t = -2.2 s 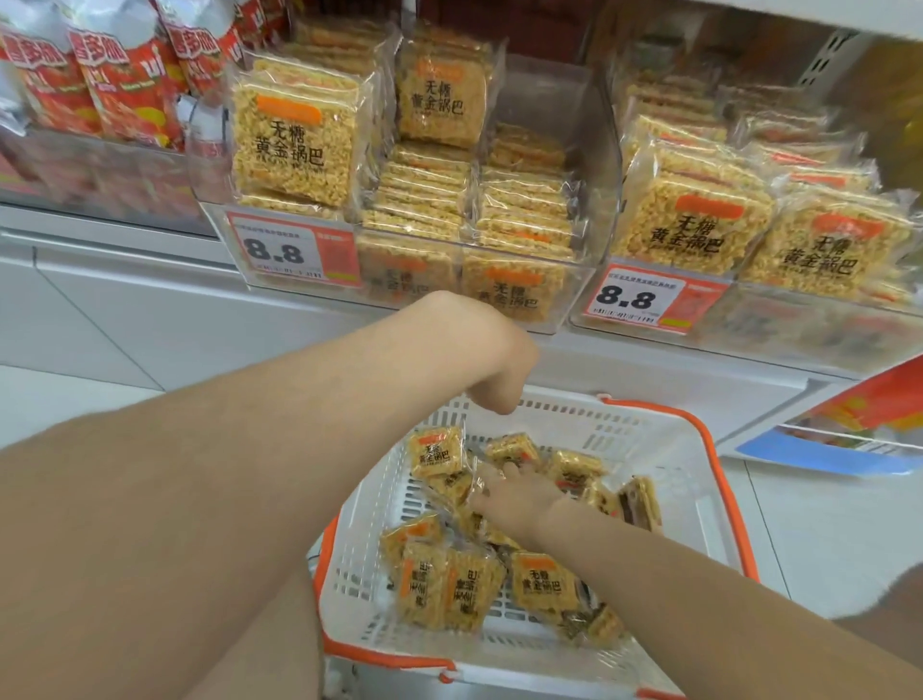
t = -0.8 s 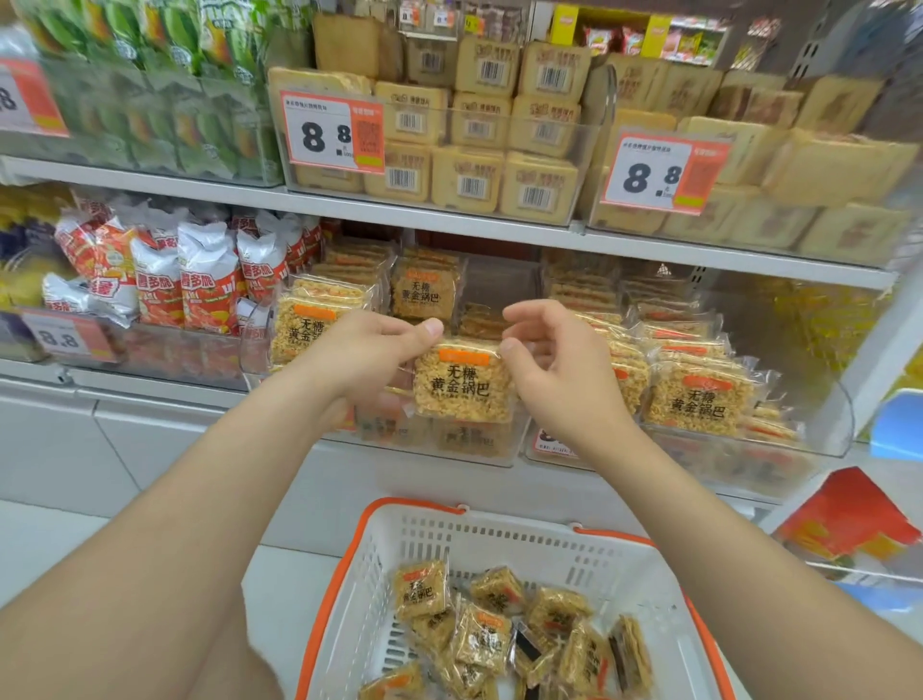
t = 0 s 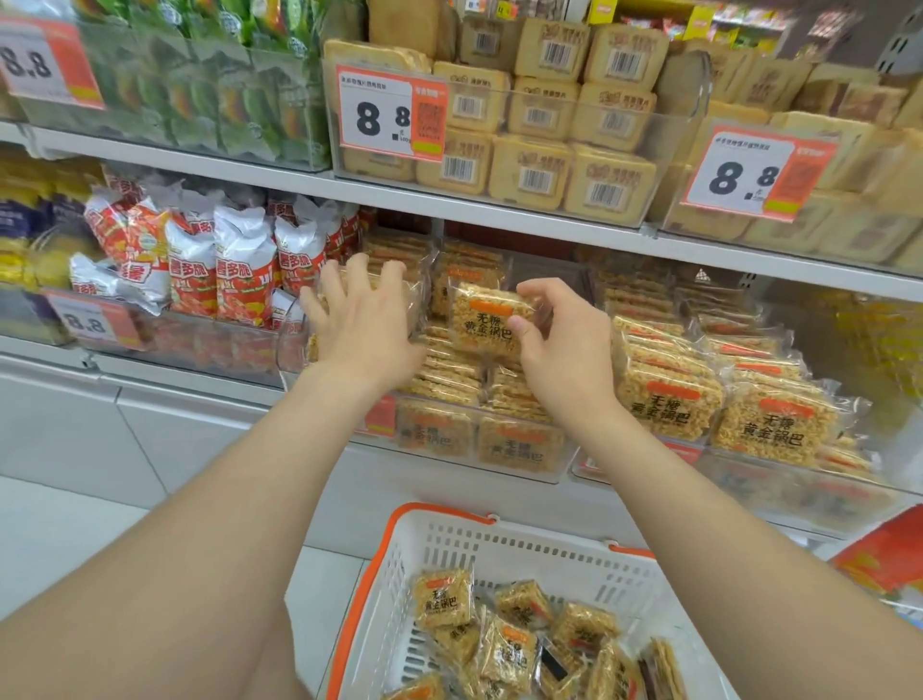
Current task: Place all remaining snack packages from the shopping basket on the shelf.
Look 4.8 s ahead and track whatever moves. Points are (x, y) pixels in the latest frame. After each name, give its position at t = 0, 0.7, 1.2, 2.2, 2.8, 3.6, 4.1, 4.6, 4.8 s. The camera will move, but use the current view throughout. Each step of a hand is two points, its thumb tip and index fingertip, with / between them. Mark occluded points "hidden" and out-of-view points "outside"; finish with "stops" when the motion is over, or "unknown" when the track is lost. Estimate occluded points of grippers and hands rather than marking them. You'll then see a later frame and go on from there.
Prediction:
clear rice-crust snack pack with orange label: (490, 320) (461, 297) (465, 299) (465, 299) (465, 299) (465, 299) (465, 299) hidden hidden
clear rice-crust snack pack with orange label: hidden hidden hidden hidden outside (476, 417) (475, 369) (473, 312) (459, 314)
left hand: (414, 350)/(399, 275) (401, 348)/(396, 276) (462, 371)/(460, 376) unknown
right hand: (514, 313)/(521, 287) (483, 303)/(490, 283) (486, 377)/(490, 384) unknown

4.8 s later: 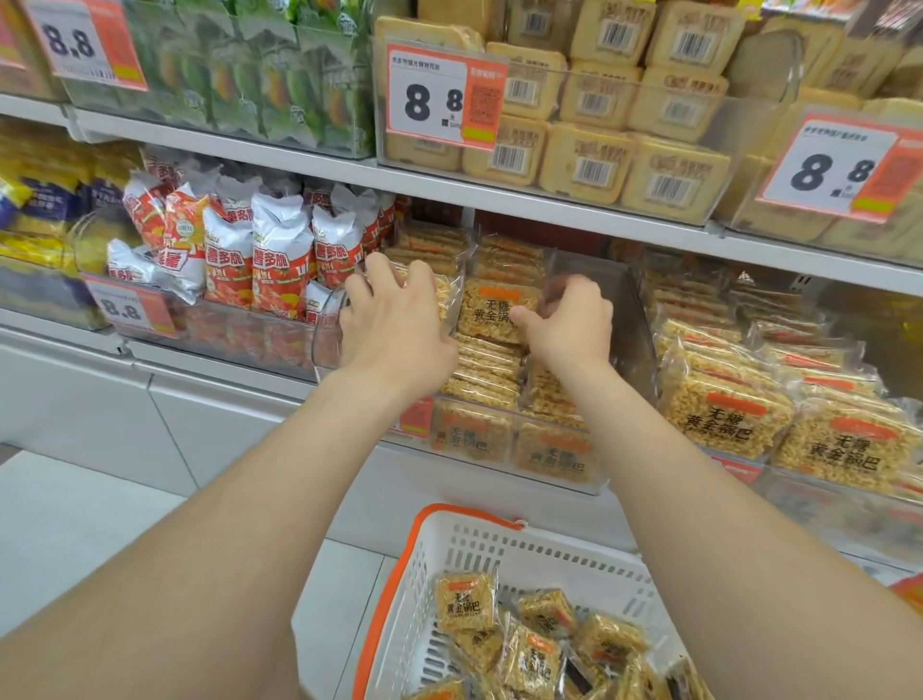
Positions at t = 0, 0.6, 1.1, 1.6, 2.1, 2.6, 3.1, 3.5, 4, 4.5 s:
clear rice-crust snack pack with orange label: (531, 664) (531, 664) (531, 664) (514, 637) (502, 640) (506, 547) (545, 404) (553, 351) (492, 317) (498, 316)
left hand: (445, 335)/(423, 294) (498, 354)/(487, 354) (502, 560)/(481, 541) (525, 564)/(519, 556) (525, 541)/(503, 550) (500, 499)/(527, 489) (515, 342)/(527, 348) (445, 303)/(441, 255) (429, 351)/(439, 276) (487, 346)/(473, 352)
right hand: (517, 300)/(550, 292) (547, 327)/(527, 314) (540, 603)/(533, 620) (567, 691)/(487, 638) (510, 654)/(501, 614) (520, 523)/(519, 500) (588, 406)/(613, 353) (586, 356)/(623, 304) (517, 313)/(534, 284) (515, 307)/(526, 289)

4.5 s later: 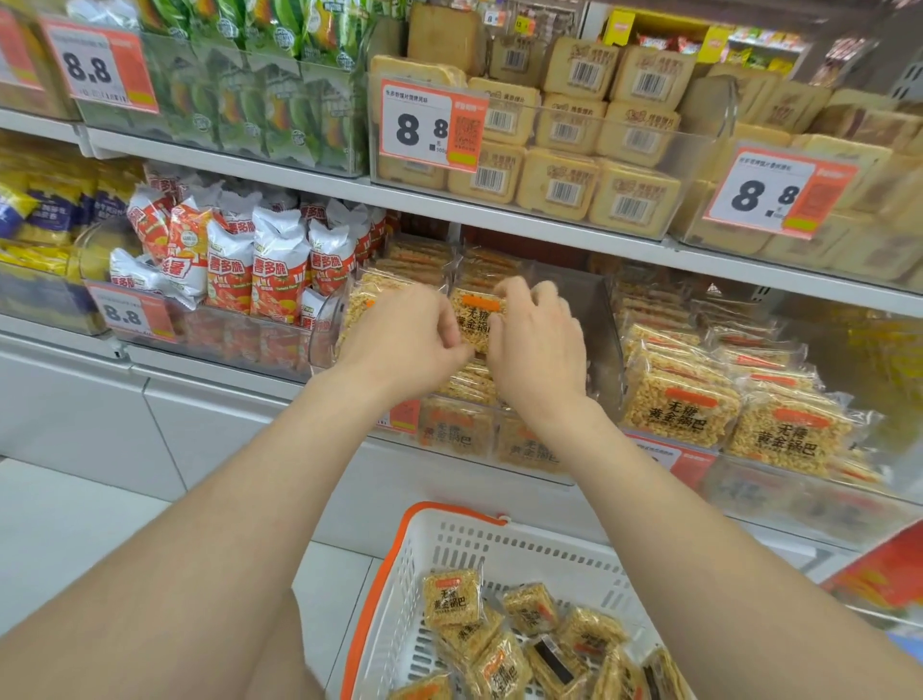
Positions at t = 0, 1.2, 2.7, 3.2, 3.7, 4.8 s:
clear rice-crust snack pack with orange label: hidden outside (512, 344) (498, 329) (470, 332) (471, 325)
clear rice-crust snack pack with orange label: (421, 691) (421, 691) (421, 691) (421, 691) (421, 691) outside
left hand: (470, 346)/(457, 351) (515, 623)/(476, 593) (467, 304)/(479, 314) (440, 345)/(425, 290) (440, 368)/(437, 298) outside
right hand: (496, 311)/(506, 295) outside/(449, 694) (559, 326)/(569, 290) (542, 324)/(556, 312) (490, 323)/(506, 299) (602, 696)/outside

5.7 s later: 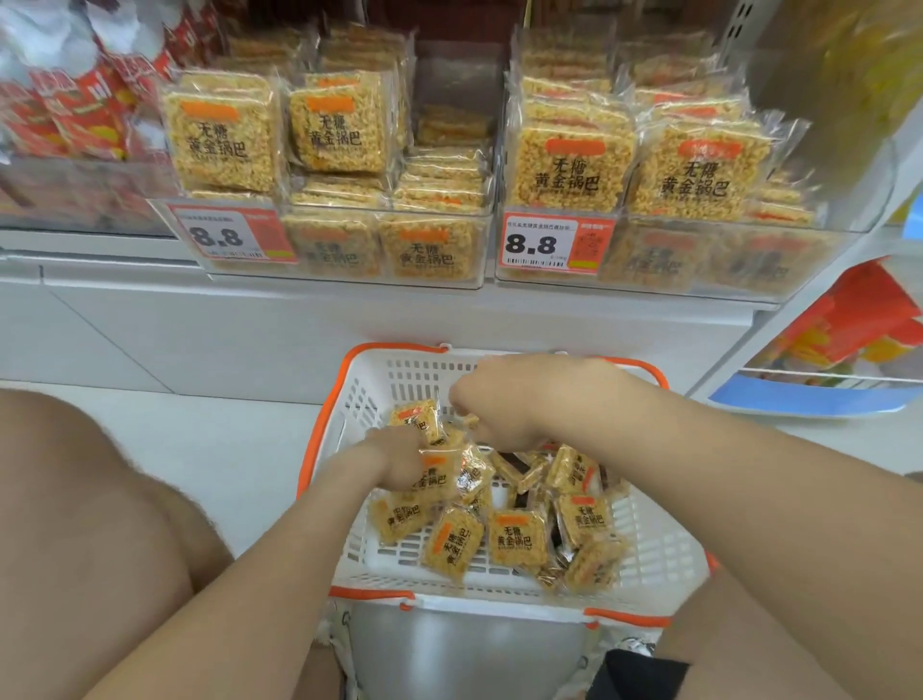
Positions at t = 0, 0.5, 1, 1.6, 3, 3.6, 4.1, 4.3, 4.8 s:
clear rice-crust snack pack with orange label: (448, 472) (444, 312) (388, 187) (323, 134) (336, 133) stops
clear rice-crust snack pack with orange label: (404, 512) (404, 512) (404, 512) (404, 512) (404, 512) (405, 512) (410, 528) (409, 504) (463, 357)
left hand: (404, 462)/(424, 448) (409, 299)/(442, 272) (334, 170)/(373, 145) (284, 156)/(266, 66) (403, 417)/(406, 428) (385, 502)/(404, 461) (405, 517)/(413, 495) (401, 486)/(411, 487) (466, 325)/(477, 312)
right hand: (490, 414)/(471, 412) (467, 276)/(456, 253) (429, 155)/(437, 93) (351, 128)/(355, 97) (511, 420)/(510, 428) (483, 436)/(483, 445) (483, 442)/(475, 451) (489, 435)/(478, 442) (493, 347)/(493, 323)

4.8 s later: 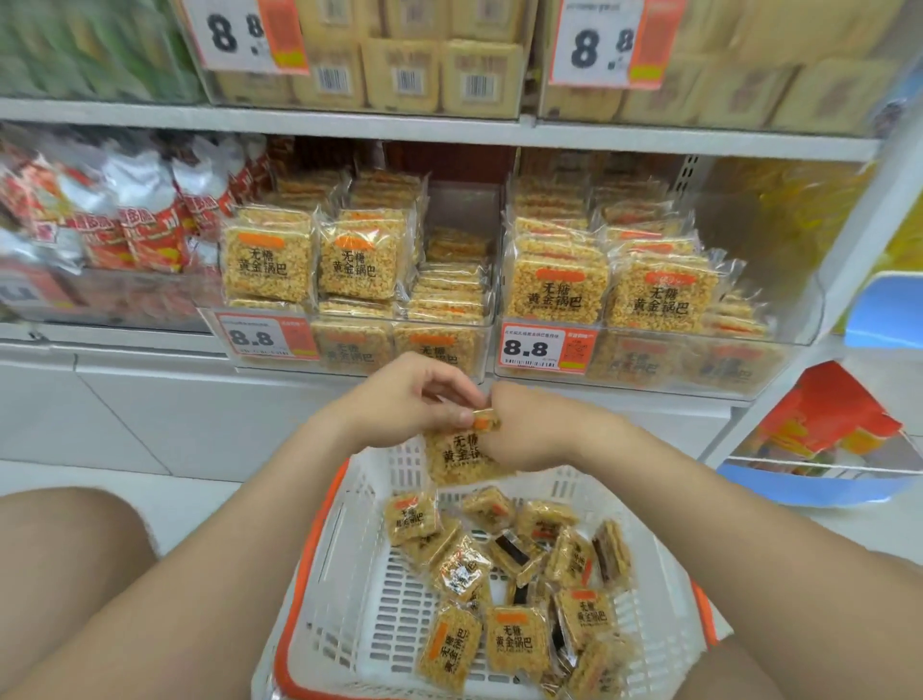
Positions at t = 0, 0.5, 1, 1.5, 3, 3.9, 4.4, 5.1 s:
clear rice-crust snack pack with orange label: (466, 449) (409, 332) (377, 257) (354, 274) (356, 266) stops
clear rice-crust snack pack with orange label: (450, 645) hidden hidden hidden (459, 648) (467, 615) (518, 510) (443, 377)
left hand: (469, 420)/(479, 409) (378, 293)/(424, 285) (294, 280)/(334, 221) (321, 253)/(332, 227) (436, 659)/(465, 605) (454, 607)/(472, 579) (522, 472)/(509, 467) (413, 263)/(427, 296)
right hand: (494, 441)/(493, 418) (426, 312)/(452, 283) (388, 253)/(414, 234) (353, 268)/(382, 236) (520, 581)/(508, 578) (522, 555)/(516, 561) (535, 474)/(522, 464) (419, 336)/(455, 354)

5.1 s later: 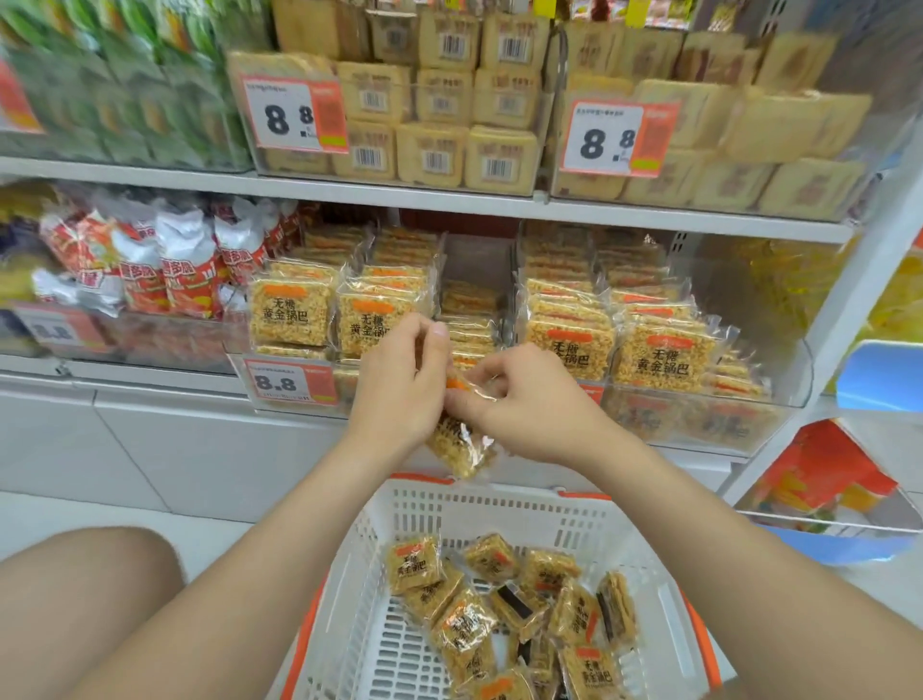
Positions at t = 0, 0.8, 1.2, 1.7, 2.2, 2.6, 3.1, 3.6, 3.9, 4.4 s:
clear rice-crust snack pack with orange label: (461, 430) (460, 291) (455, 266) (468, 251) (463, 259) (471, 263) stops
clear rice-crust snack pack with orange label: (502, 688) (502, 688) (502, 688) (502, 688) (502, 688) (502, 688) (502, 688) outside outside (402, 497)
left hand: (436, 323)/(447, 353) (393, 378)/(398, 368) (427, 350)/(393, 349) (430, 322)/(398, 275) (434, 318)/(392, 264) (427, 324)/(424, 285) (456, 574)/(462, 569) (474, 577)/(465, 568) (477, 567)/(464, 573) (375, 456)/(420, 441)
right hand: (441, 391)/(472, 407) (458, 294)/(481, 279) (463, 269)/(482, 267) (470, 261)/(470, 225) (482, 272)/(475, 241) (454, 301)/(449, 309) (535, 559)/(530, 567) (534, 685)/(507, 664) (515, 696)/outside (426, 475)/(422, 460)

